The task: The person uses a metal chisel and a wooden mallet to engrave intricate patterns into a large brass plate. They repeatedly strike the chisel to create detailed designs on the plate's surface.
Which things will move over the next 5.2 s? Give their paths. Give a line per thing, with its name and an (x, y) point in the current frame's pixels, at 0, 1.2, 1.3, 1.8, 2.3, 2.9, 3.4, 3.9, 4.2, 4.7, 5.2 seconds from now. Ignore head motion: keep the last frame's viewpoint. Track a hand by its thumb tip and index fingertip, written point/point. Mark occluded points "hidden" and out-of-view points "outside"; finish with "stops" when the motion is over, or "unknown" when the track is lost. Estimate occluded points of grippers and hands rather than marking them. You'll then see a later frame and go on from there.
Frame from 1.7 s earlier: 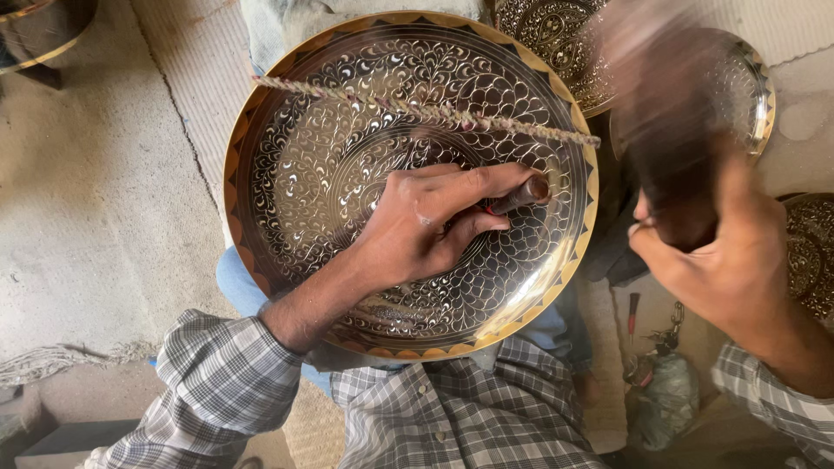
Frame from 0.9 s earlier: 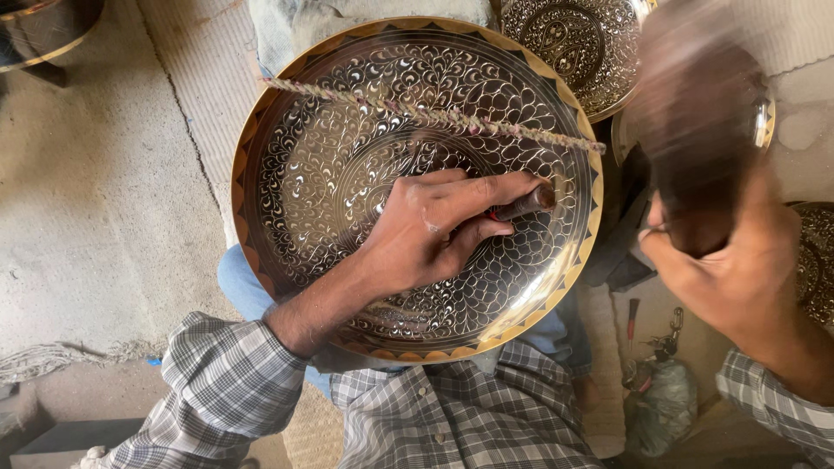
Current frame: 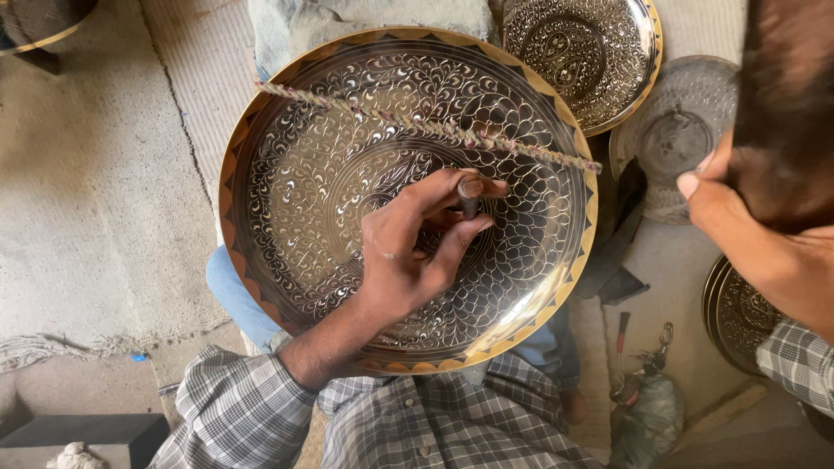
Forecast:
metal chisel: (469, 198) (463, 188) (463, 190) (462, 188) (463, 186) (466, 188) (447, 178) (540, 263) (543, 291) (539, 296) (546, 289)
dark wooden mallet: (788, 104) (550, 126) (542, 133) (547, 129) (548, 111) (571, 85) (675, 152) (648, 332) (664, 367) (613, 338) (695, 407)
left hand: (485, 217)/(474, 171) (476, 210)/(455, 167) (479, 208)/(460, 167) (474, 204)/(459, 161) (474, 205)/(460, 159) (474, 205)/(463, 157) (465, 206)/(456, 152) (517, 271)/(569, 253) (510, 291)/(573, 296) (507, 295)/(569, 302) (514, 289)/(568, 290)
right hand: (684, 190)/(696, 189) (650, 178)/(625, 69) (651, 183)/(601, 89) (651, 168)/(604, 63) (644, 169)/(599, 65) (656, 168)/(591, 83) (666, 221)/(723, 141) (559, 341)/(606, 314) (565, 359)/(612, 355) (570, 342)/(635, 356) (589, 345)/(685, 377)

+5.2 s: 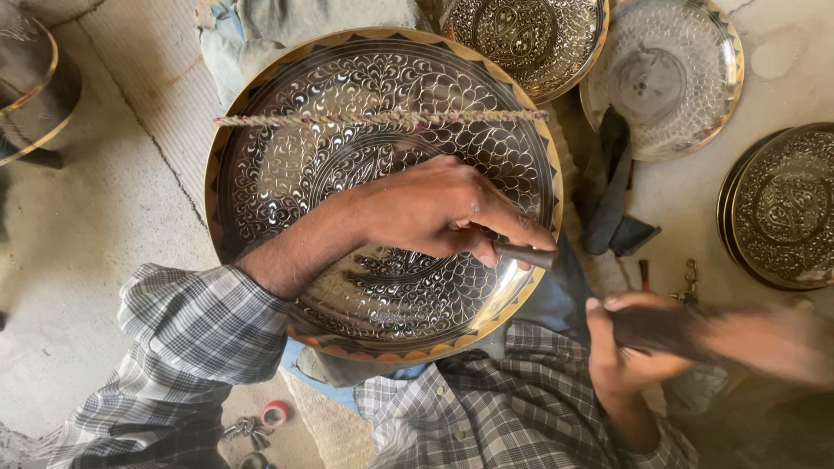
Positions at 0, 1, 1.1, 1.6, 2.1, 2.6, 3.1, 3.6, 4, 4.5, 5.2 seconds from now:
metal chisel: (525, 254) (521, 252) (526, 254) (521, 257) (522, 232) (520, 225) (519, 217) (526, 218) (524, 218) (524, 216) (512, 192)
dark wooden mallet: (717, 336) (594, 265) (691, 273) (595, 269) (629, 261) (656, 242) (642, 210) (618, 192) (606, 186) (672, 173) (708, 149)
left hand: (496, 262)/(546, 249) (496, 266)/(553, 246) (495, 266)/(551, 243) (499, 273)/(554, 252) (508, 240)/(555, 223) (496, 240)/(540, 214) (502, 239)/(541, 199) (503, 239)/(543, 200) (501, 238)/(541, 195) (497, 232)/(539, 197) (491, 211)/(523, 170)
right hand: (598, 300)/(699, 308) (598, 283)/(664, 263) (597, 283)/(665, 261) (600, 285)/(659, 264) (593, 294)/(639, 266) (578, 284)/(650, 252) (599, 270)/(644, 230) (612, 252)/(666, 207) (614, 252)/(663, 205) (617, 242)/(669, 203) (623, 235)/(699, 181)

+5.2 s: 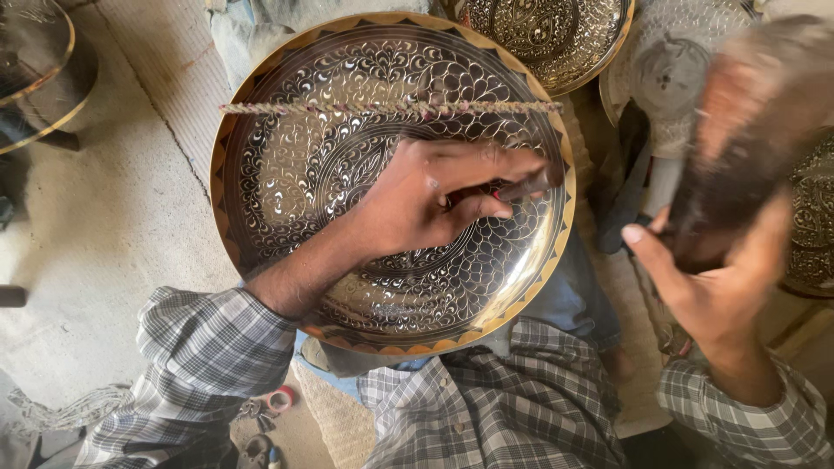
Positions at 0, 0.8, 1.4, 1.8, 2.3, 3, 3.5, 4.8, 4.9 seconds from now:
metal chisel: (526, 185) (523, 180) (523, 182) (521, 184) (501, 158) (501, 157) (488, 168) (478, 149) (470, 146)
dark wooden mallet: (743, 143) (625, 135) (625, 137) (607, 149) (677, 97) (674, 75) (571, 132) (700, 54) (546, 94)
left hand: (504, 204)/(539, 162) (502, 205)/(530, 156) (492, 199)/(530, 158) (485, 197)/(530, 158) (494, 192)/(505, 143) (490, 193)/(495, 139) (492, 189)/(493, 151) (475, 181)/(469, 127) (478, 174)/(472, 126)
right hand: (643, 234)/(731, 178) (645, 211)/(681, 154) (648, 206)/(683, 123) (648, 207)/(668, 128) (672, 177)/(728, 123) (631, 184)/(646, 74) (668, 169)/(626, 83) (657, 145)/(675, 121) (641, 145)/(630, 54)

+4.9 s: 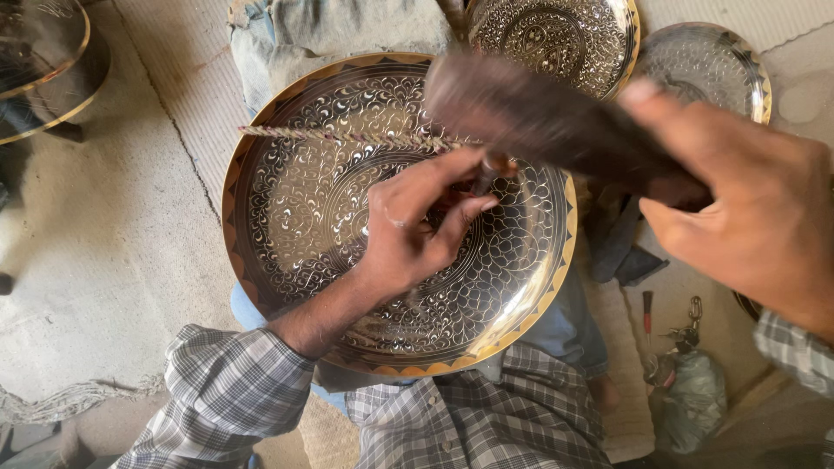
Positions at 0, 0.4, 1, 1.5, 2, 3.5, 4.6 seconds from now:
metal chisel: (487, 172) (478, 168) (479, 170) (482, 170) (450, 155) (486, 176) (500, 165)
dark wooden mallet: (563, 128) (553, 118) (606, 79) (560, 120) (605, 87) (552, 130) (593, 90)
left hand: (492, 198)/(492, 153) (488, 199)/(479, 145) (487, 200)/(476, 146) (488, 196)/(477, 146) (470, 179)/(457, 133) (494, 196)/(489, 159) (492, 200)/(494, 146)
right hand: (649, 183)/(648, 100) (643, 177)/(618, 78) (646, 170)/(652, 37) (645, 167)/(623, 65) (628, 179)/(656, 47) (645, 179)/(619, 75) (646, 169)/(642, 49)

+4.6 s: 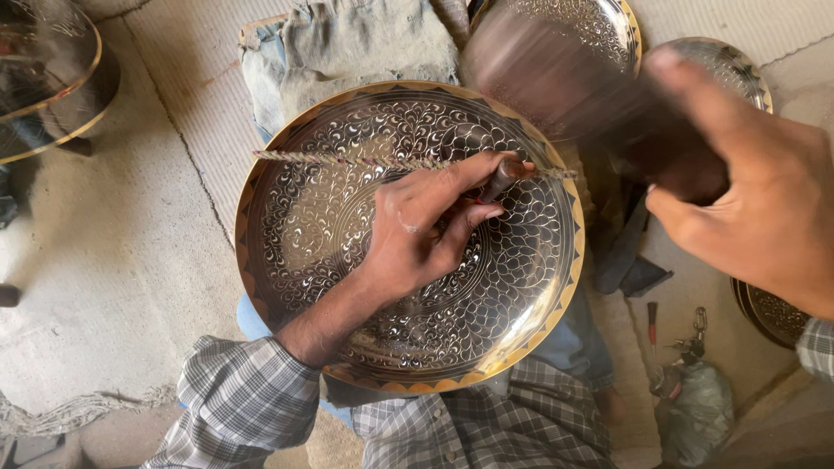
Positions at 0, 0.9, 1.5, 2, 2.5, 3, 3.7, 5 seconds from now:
metal chisel: (502, 179) (424, 184) (428, 191) (427, 192) (423, 187) (424, 185) (436, 197) (449, 170)
dark wooden mallet: (593, 107) (643, 188) (715, 62) (464, 131) (453, 117) (447, 75) (457, 147) (575, 68)
left hand: (493, 212)/(496, 160) (449, 195)/(420, 162) (448, 209)/(425, 173) (451, 209)/(418, 177) (448, 204)/(417, 174) (446, 206)/(416, 174) (451, 201)/(425, 175) (457, 203)/(452, 145)
right hand: (646, 183)/(640, 69) (568, 262)/(599, 221) (643, 177)/(649, 154) (592, 154)/(497, 80) (577, 151)/(492, 71) (579, 149)/(493, 63) (577, 150)/(501, 69) (635, 155)/(668, 10)

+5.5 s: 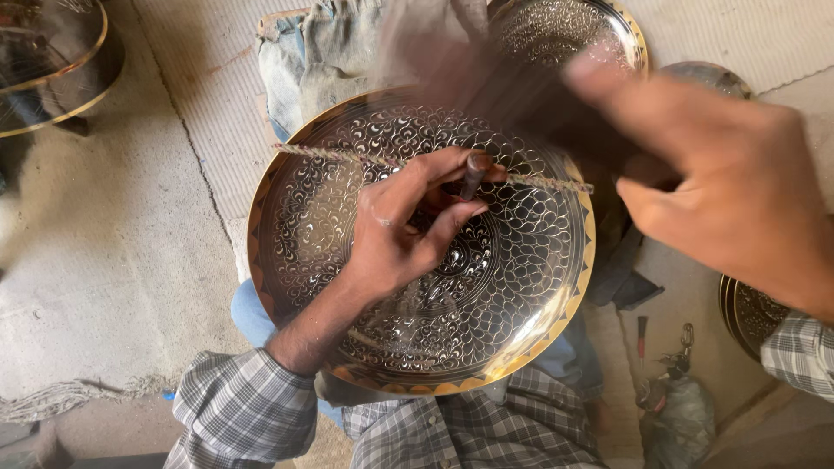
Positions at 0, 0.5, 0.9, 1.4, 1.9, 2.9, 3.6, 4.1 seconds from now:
metal chisel: (472, 176) (477, 176) (478, 174) (474, 187) (479, 173) (449, 189) (506, 316) (508, 325)
dark wooden mallet: (528, 98) (718, 83) (604, 84) (522, 139) (560, 95) (672, 118) (648, 293) (659, 303)
left hand: (474, 209)/(470, 158) (481, 208)/(479, 154) (479, 209)/(476, 157) (484, 202)/(475, 163) (484, 204)/(479, 150) (457, 217)/(458, 173) (497, 348)/(514, 289) (500, 355)/(518, 300)
right hand: (600, 173)/(558, 89) (632, 163)/(652, 118) (618, 170)/(608, 47) (627, 167)/(596, 58) (613, 181)/(596, 61) (624, 215)/(672, 162) (580, 350)/(601, 332) (617, 357)/(667, 300)

